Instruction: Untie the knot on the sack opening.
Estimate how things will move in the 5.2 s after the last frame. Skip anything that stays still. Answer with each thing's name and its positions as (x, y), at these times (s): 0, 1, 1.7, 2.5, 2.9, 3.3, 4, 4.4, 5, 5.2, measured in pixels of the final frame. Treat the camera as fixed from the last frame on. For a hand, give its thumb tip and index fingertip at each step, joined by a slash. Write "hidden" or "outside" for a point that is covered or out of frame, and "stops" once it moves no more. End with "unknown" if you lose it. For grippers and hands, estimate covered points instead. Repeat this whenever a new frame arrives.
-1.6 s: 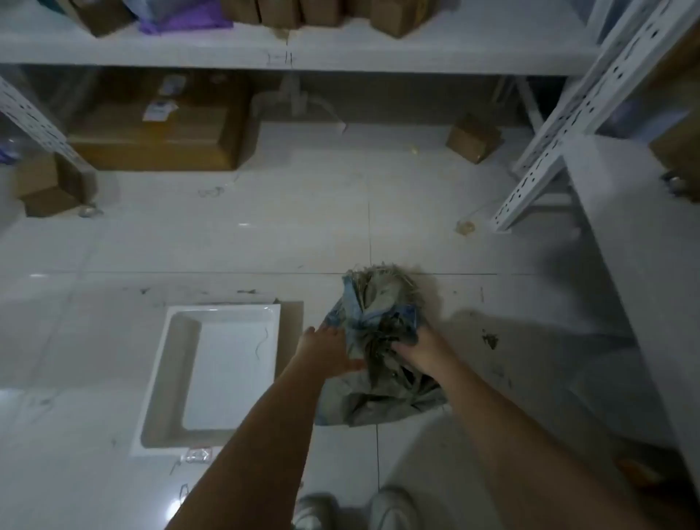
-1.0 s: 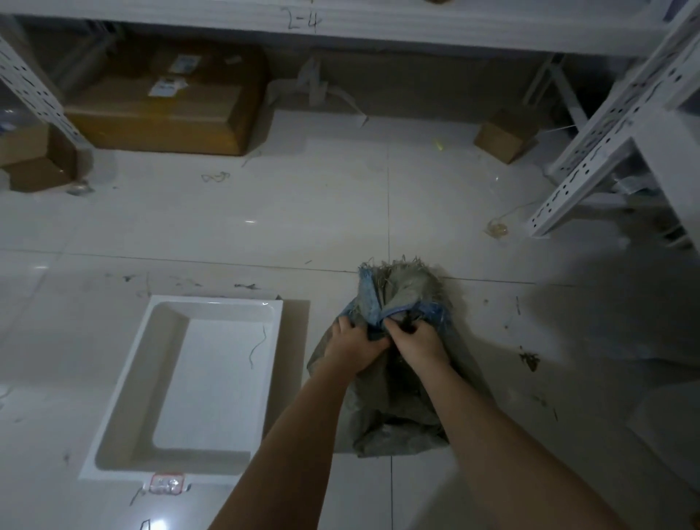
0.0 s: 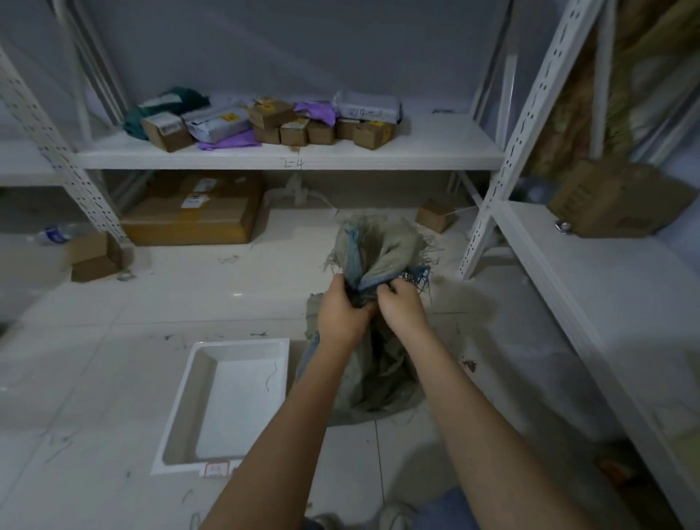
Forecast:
gray-green woven sack with blue stripes: (370, 328) (380, 343) (376, 342) (369, 335) (370, 343) (374, 337) (376, 330) (387, 329) (395, 327) (393, 326)
thin white tie rope: hidden (391, 278) (382, 281) (383, 287) (382, 287) (373, 278) (396, 273) (388, 267) (404, 271) (394, 265)
left hand: (375, 297)/(356, 278) (368, 269)/(370, 259) (373, 286)/(373, 245) (369, 275)/(377, 252) (364, 276)/(377, 255) (361, 271)/(374, 253) (378, 272)/(382, 271) (368, 263)/(375, 264) (391, 270)/(395, 269) (374, 262)/(381, 266)
right hand: (379, 286)/(373, 295) (378, 292)/(387, 254) (366, 286)/(370, 264) (370, 283)/(367, 272) (369, 282)/(367, 277) (378, 276)/(375, 274) (388, 272)/(385, 267) (394, 266)/(392, 262) (399, 268)/(396, 267) (413, 266)/(410, 265)

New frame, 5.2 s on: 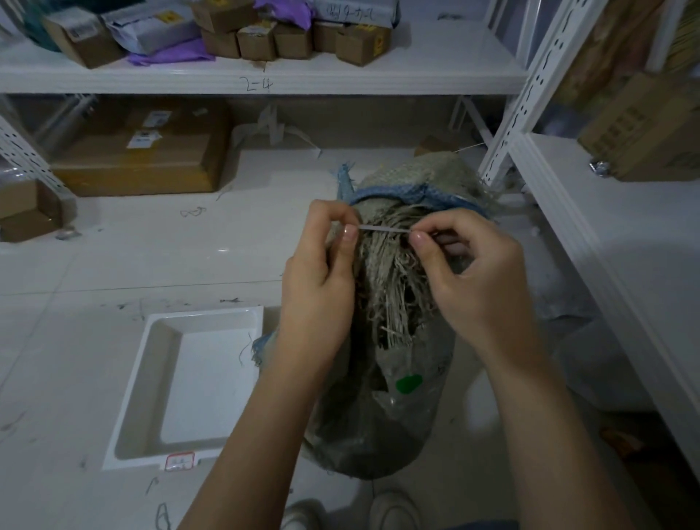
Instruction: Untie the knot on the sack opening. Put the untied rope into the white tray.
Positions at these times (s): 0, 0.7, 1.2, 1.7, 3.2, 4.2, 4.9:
gray-green woven sack with blue stripes: (383, 326) (388, 305) (400, 378) (400, 379) (393, 383) (401, 359) (401, 359)
thin white tie rope: (385, 229) (400, 247) (370, 344) (362, 354) (293, 338) (224, 355) (207, 415)
left hand: (353, 224)/(363, 232) (387, 247)/(393, 250) (364, 343)/(367, 343) (348, 354)/(351, 356) (285, 308)/(286, 312) (216, 346)/(221, 347) (204, 416)/(197, 420)
right hand: (416, 229)/(410, 228) (387, 248)/(394, 228) (368, 344)/(372, 329) (378, 357)/(379, 345) (355, 360)/(361, 342) (232, 341)/(230, 342) (220, 410)/(216, 415)

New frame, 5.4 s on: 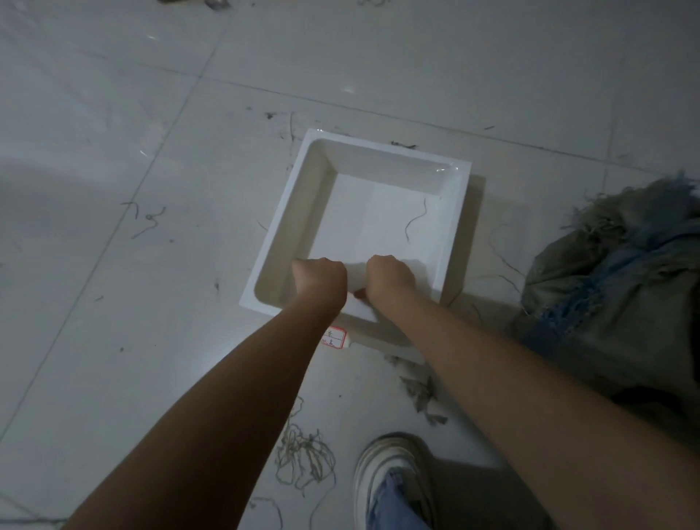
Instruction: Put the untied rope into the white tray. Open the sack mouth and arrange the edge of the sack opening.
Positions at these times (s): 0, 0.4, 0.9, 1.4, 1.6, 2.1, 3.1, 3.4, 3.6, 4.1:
gray-green woven sack with blue stripes: (618, 306) (618, 306) (588, 336) (574, 336) (573, 329) (686, 279) outside (642, 312) (628, 314) (658, 301)
left hand: (324, 280)/(330, 285) (372, 258)/(362, 253) (676, 271)/(612, 248) outside/(661, 268) outside/(686, 278) unknown
right hand: (363, 287)/(371, 280) (443, 220)/(460, 236) outside outside outside unknown

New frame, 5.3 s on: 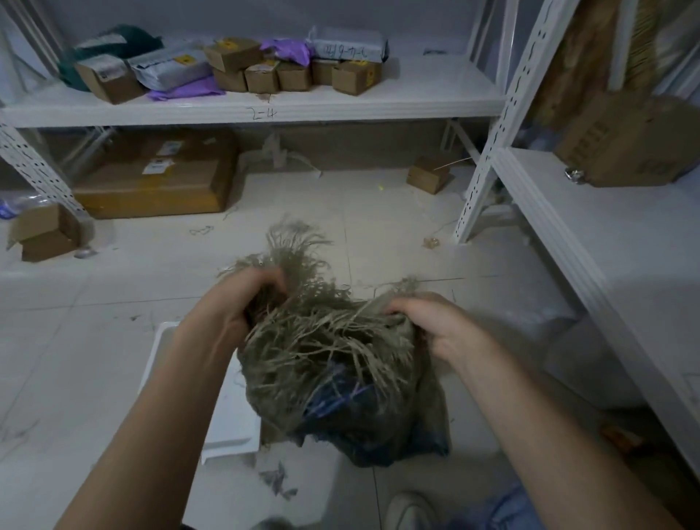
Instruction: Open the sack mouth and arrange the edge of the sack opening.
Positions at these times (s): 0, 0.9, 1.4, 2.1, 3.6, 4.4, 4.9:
gray-green woven sack with blue stripes: (341, 366) (320, 374) (338, 372) (325, 410) (357, 402) (362, 419) (362, 376)
left hand: (290, 292)/(292, 292) (206, 263)/(187, 262) (357, 362)/(318, 308) (313, 286)/(299, 276) (302, 330)/(305, 343) (339, 398)/(320, 402) (279, 373)/(294, 379)
right hand: (379, 312)/(377, 310) (418, 291)/(400, 281) (419, 295)/(403, 291) (319, 344)/(371, 318) (433, 350)/(427, 337) (387, 415)/(388, 418) (428, 392)/(430, 386)

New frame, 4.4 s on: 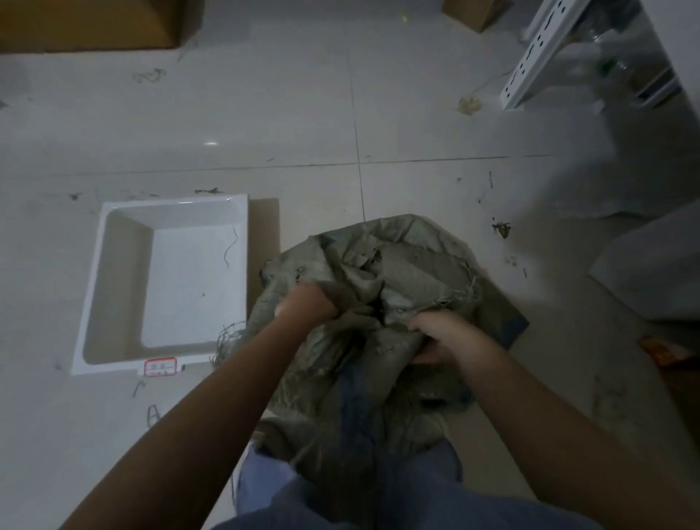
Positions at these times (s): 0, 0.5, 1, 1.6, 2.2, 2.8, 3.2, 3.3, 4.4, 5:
gray-green woven sack with blue stripes: (372, 328) (376, 280) (373, 295) (360, 305) (368, 320) (366, 315) (366, 308) (365, 300) (372, 274) (377, 285)
left hand: (343, 304)/(319, 305) (263, 273)/(283, 281) (258, 291)/(267, 300) (310, 276)/(298, 230) (323, 262)/(317, 270) (359, 380)/(329, 348) (337, 344)/(347, 343) (335, 335)/(353, 335) (335, 373)/(355, 326) unknown
right hand: (404, 326)/(403, 327) (467, 303)/(465, 294) (493, 298)/(483, 313) (400, 280)/(392, 273) (412, 236)/(417, 225) (364, 401)/(368, 365) (396, 353)/(392, 352) (394, 342)/(397, 346) (383, 242)/(400, 196) unknown

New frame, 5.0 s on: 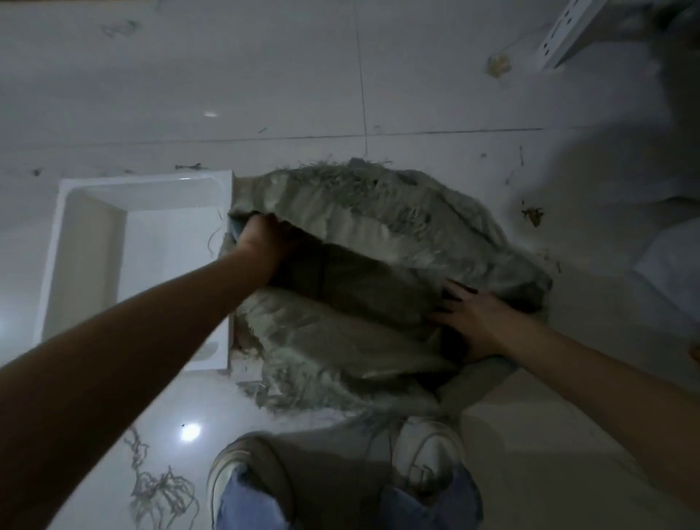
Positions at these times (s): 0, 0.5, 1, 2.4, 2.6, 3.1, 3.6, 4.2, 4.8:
gray-green woven sack with blue stripes: (385, 284) (392, 300) (389, 300) (396, 303) (394, 306) (389, 294) (390, 290) (396, 268) (403, 265)

